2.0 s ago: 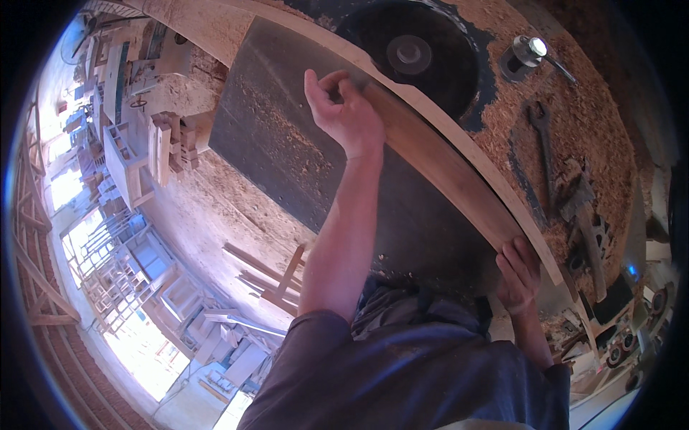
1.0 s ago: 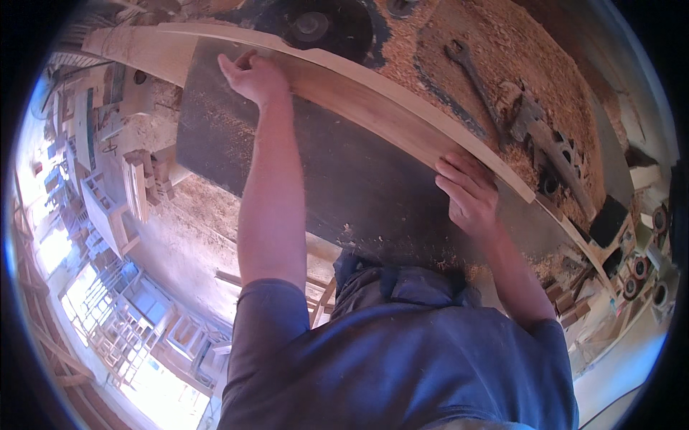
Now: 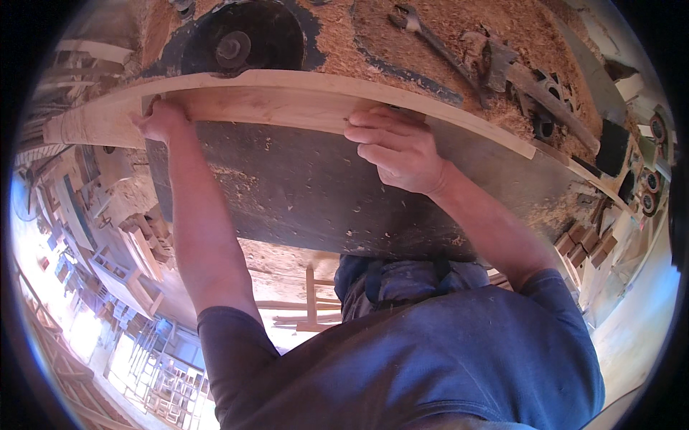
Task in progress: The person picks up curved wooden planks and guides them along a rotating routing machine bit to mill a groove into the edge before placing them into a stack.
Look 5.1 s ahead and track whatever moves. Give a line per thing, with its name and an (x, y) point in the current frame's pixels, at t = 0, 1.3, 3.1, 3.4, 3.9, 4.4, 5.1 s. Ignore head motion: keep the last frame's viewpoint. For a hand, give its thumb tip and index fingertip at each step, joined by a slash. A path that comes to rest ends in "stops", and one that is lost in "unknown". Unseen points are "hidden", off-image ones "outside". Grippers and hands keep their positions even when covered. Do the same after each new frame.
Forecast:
curved wooden plank with groove: (282, 107) (211, 102) (202, 322) (229, 343) (208, 335) (217, 335) (193, 309)
left hand: (156, 105)/(131, 113) (113, 107)/(113, 105) (170, 395)/(135, 394) (206, 419)/(168, 416) (222, 361)/(204, 343) (215, 357)/(206, 348) (184, 319)/(182, 311)
right hand: (367, 149)/(372, 152) (282, 137)/(279, 137) (288, 251)/(254, 236) (303, 269)/(279, 259) (283, 322)/(259, 320) (270, 332)/(248, 314) (210, 302)/(208, 289)

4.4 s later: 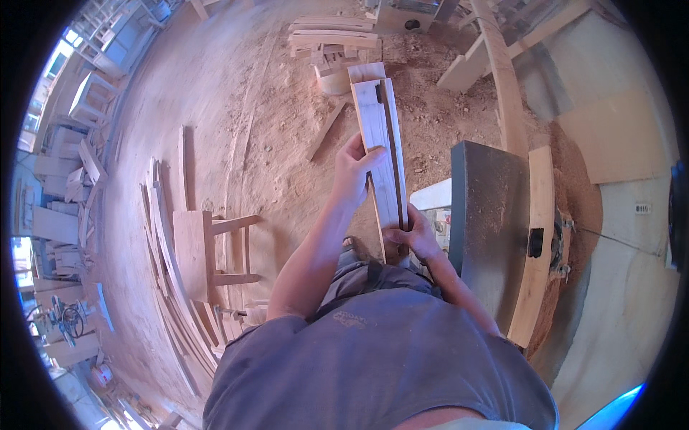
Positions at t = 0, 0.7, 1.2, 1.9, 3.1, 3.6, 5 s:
curved wooden plank with groove: (381, 156) (342, 101) (342, 65) (325, 42) (329, 39) (329, 39) hidden
left hand: (383, 150)/(382, 134) (338, 83)/(336, 81) (331, 61)/(332, 57) (322, 36)/(320, 40) (333, 41)/(331, 50) (327, 67)/(326, 65) (428, 239)/(430, 244)
right hand: (387, 232)/(393, 203) (387, 149)/(381, 143) (416, 83)/(415, 84) (409, 65)/(412, 69) (399, 100)/(403, 103) (378, 140)/(385, 143) (327, 253)/(329, 258)

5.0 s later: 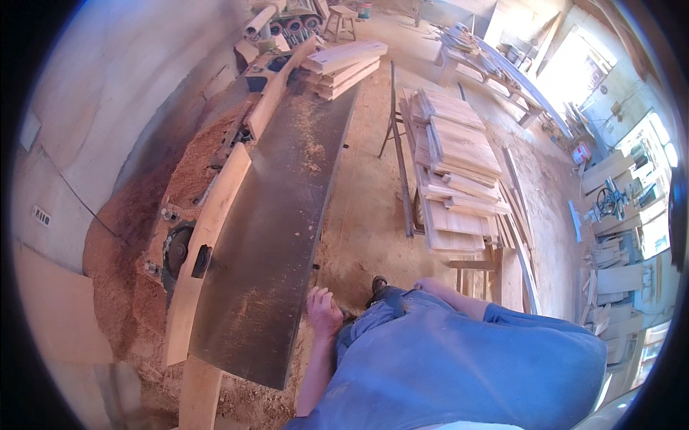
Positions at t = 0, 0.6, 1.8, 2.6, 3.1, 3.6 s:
curved wooden plank with mortises: (353, 57) (353, 57) (366, 50) (267, 196) (246, 219) (235, 218)
left hand: (332, 301)/(331, 295) (318, 255)/(317, 247) (331, 79)/(329, 76) (277, 194)/(277, 197) (258, 244)/(256, 245) (229, 299)/(227, 313)
right hand: (417, 295)/(413, 289) (358, 165)/(357, 161) (361, 65)/(356, 72) (308, 170)/(278, 166) (269, 181)/(249, 188) (274, 177)/(266, 186)

